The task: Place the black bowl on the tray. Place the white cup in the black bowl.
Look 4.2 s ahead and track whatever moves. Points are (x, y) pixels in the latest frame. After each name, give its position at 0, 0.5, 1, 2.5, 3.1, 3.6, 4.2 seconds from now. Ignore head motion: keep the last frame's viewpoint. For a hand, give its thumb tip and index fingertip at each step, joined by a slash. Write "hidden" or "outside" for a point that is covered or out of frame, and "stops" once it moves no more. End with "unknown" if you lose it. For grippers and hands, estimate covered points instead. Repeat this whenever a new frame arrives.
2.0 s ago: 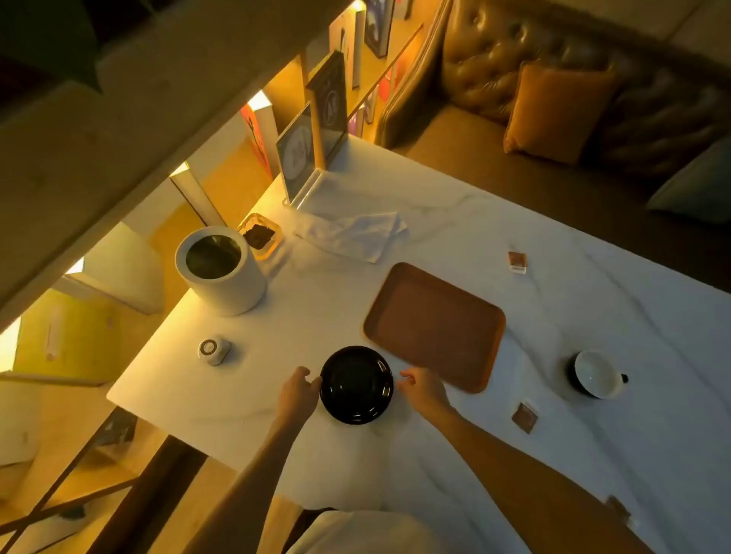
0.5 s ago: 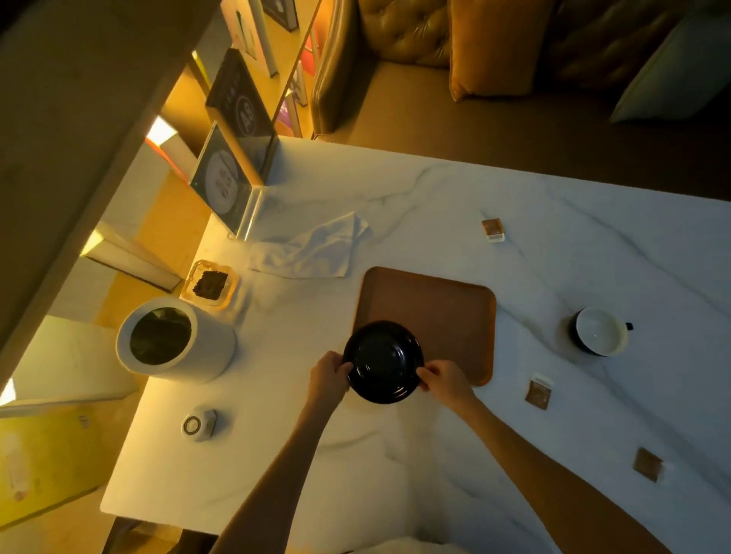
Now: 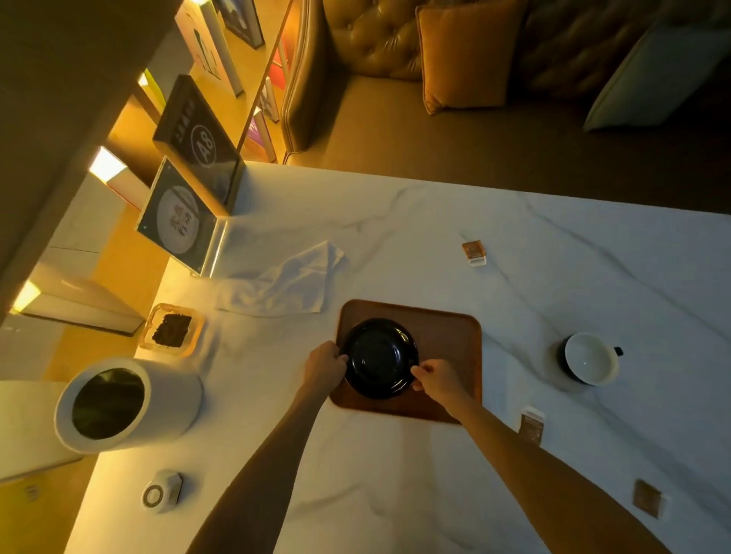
left hand: (343, 354)/(340, 357) (339, 351)/(334, 355) (338, 353)/(334, 356) (336, 351)/(336, 360) (337, 390)/(328, 389) (376, 466)/(368, 445) (392, 499)/(381, 477)
right hand: (414, 368)/(413, 377) (410, 364)/(408, 373) (408, 361)/(405, 373) (407, 362)/(403, 371) (425, 411)/(431, 393) (507, 493)/(512, 464) (540, 548)/(546, 507)

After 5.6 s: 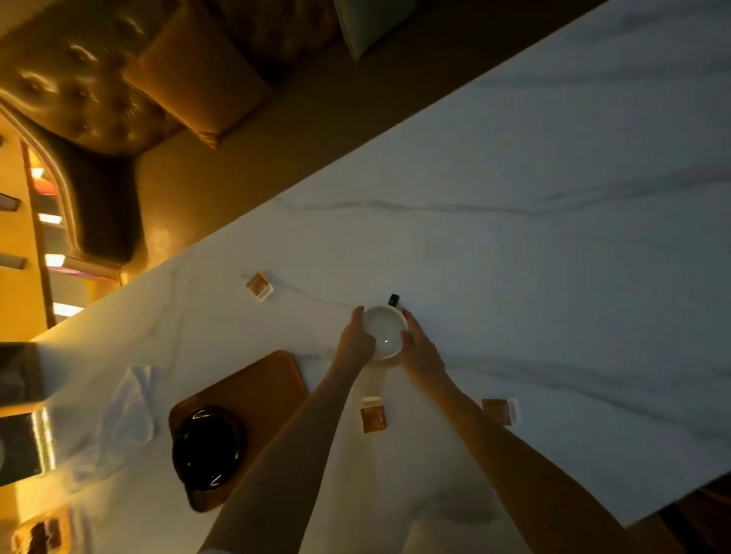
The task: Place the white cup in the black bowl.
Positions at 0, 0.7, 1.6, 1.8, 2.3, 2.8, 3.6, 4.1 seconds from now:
white cup with black handle: (384, 331) (382, 396) outside outside outside (189, 463) (199, 454) (196, 457)
left hand: (367, 336)/(361, 309) (361, 415)/(358, 385) outside outside outside (169, 488)/(170, 459) (183, 479)/(182, 450) (181, 475)/(190, 455)
right hand: (401, 325)/(403, 308) (404, 387)/(399, 379) outside outside outside/(212, 529) (202, 460)/(208, 433) (214, 449)/(216, 425) (206, 448)/(212, 427)

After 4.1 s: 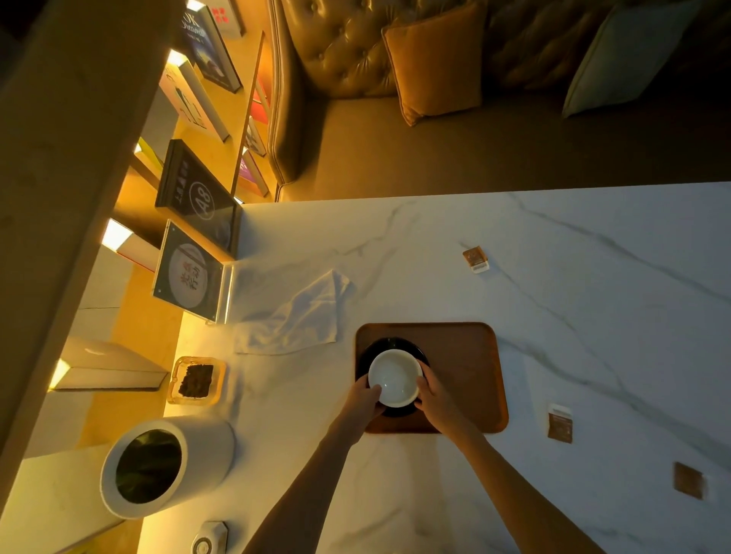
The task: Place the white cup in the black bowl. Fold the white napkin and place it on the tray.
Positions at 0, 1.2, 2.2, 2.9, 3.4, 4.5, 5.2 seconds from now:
white napkin: (299, 319) (299, 319) (299, 319) (299, 319) (299, 319) (300, 321) (301, 343)
left hand: (382, 388)/(379, 374) (376, 383)/(375, 370) (359, 396)/(356, 383) (302, 451)/(295, 436) (269, 449)/(266, 437) (259, 356)/(261, 337) (212, 339)/(215, 342)
right hand: (416, 375)/(413, 359) (417, 376)/(414, 360) (430, 382)/(425, 375) (419, 424)/(424, 401) (375, 426)/(380, 405) (329, 337)/(328, 336) (358, 303)/(354, 300)

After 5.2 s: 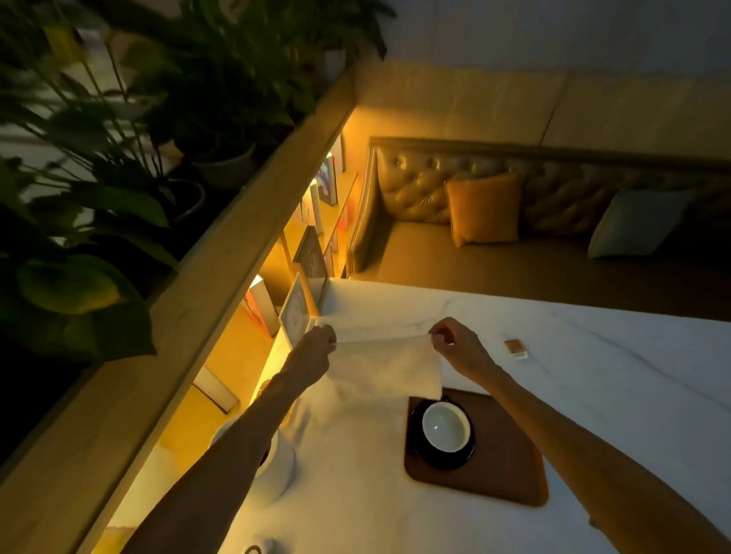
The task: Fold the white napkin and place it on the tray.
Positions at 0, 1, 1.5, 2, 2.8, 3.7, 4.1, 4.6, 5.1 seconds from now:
white napkin: (385, 366) (619, 391) (727, 449) outside (656, 426) (687, 448) (691, 462) (700, 457) (705, 454)
left hand: (329, 346)/(332, 347) (582, 323)/(559, 305) outside outside (662, 373)/(677, 357) (712, 425)/(722, 416) (715, 460)/(695, 440) (723, 488)/(699, 471) outside/(697, 477)
right hand: (436, 338)/(432, 336) outside outside outside outside outside outside outside outside

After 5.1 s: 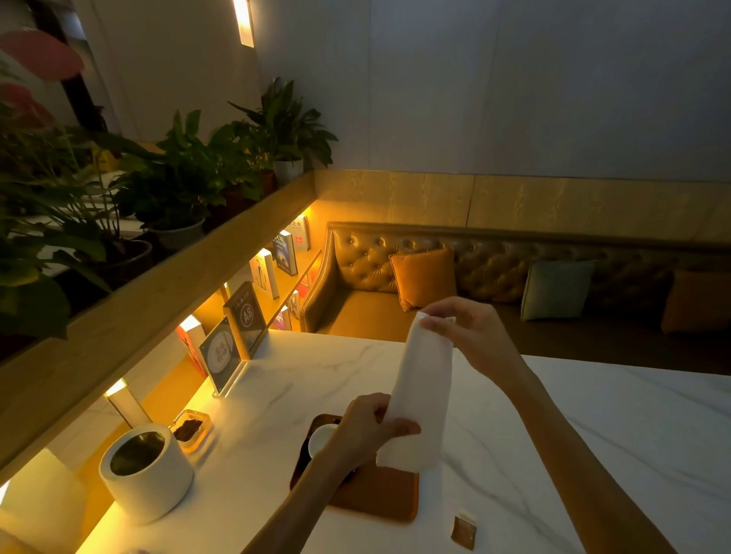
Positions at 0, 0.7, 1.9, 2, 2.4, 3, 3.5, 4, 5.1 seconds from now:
white napkin: (418, 394) (439, 347) (452, 395) (452, 390) (435, 386) (437, 406) (421, 419) (431, 421) (432, 435)
left hand: (423, 422)/(414, 412) (360, 332)/(360, 334) (405, 364)/(404, 362) (420, 366)/(422, 364) (436, 374)/(440, 366) (419, 390)/(433, 374) (397, 393)/(403, 396) (415, 421)/(405, 402) (408, 432)/(409, 418)
right hand: (425, 321)/(422, 312) (513, 311)/(522, 301) (498, 373)/(505, 353) (484, 371)/(494, 349) (441, 377)/(443, 360) (444, 388)/(450, 364) (454, 403)/(442, 390) (461, 414)/(459, 391) (464, 434)/(456, 411)

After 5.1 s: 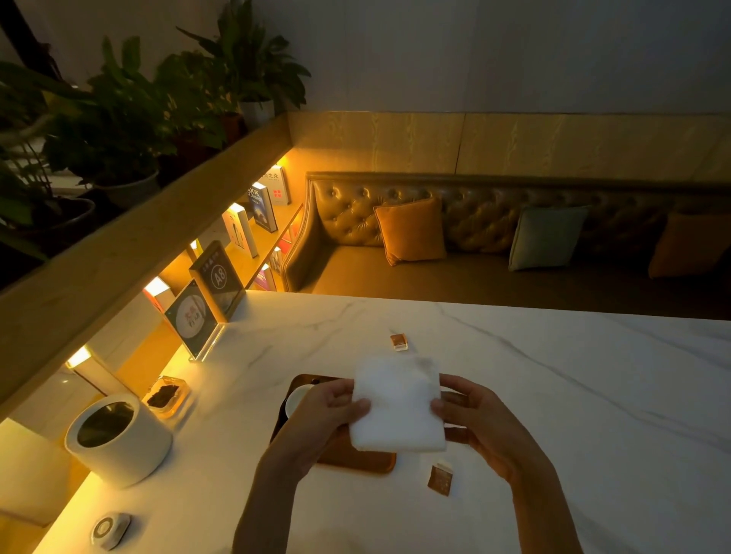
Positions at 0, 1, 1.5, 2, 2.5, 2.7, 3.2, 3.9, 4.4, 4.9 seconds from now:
white napkin: (397, 403) (408, 407) (411, 389) (407, 385) (392, 395) (383, 397) (361, 432) (362, 445) stops
left hand: (371, 401)/(375, 386) (353, 406)/(374, 413) (374, 412)/(385, 384) (375, 394)/(377, 376) (358, 377)/(364, 387) (349, 381)/(356, 389) (336, 429)/(342, 424) (335, 431)/(336, 435) (341, 432)/(339, 431) (355, 456)/(350, 429)
right hand: (431, 402)/(425, 377) (456, 405)/(445, 409) (460, 390)/(441, 365) (440, 390)/(433, 364) (429, 376)/(424, 393) (418, 381)/(413, 393) (388, 421)/(388, 432) (388, 442)/(388, 451) (388, 441)/(392, 440) (379, 457)/(387, 432)

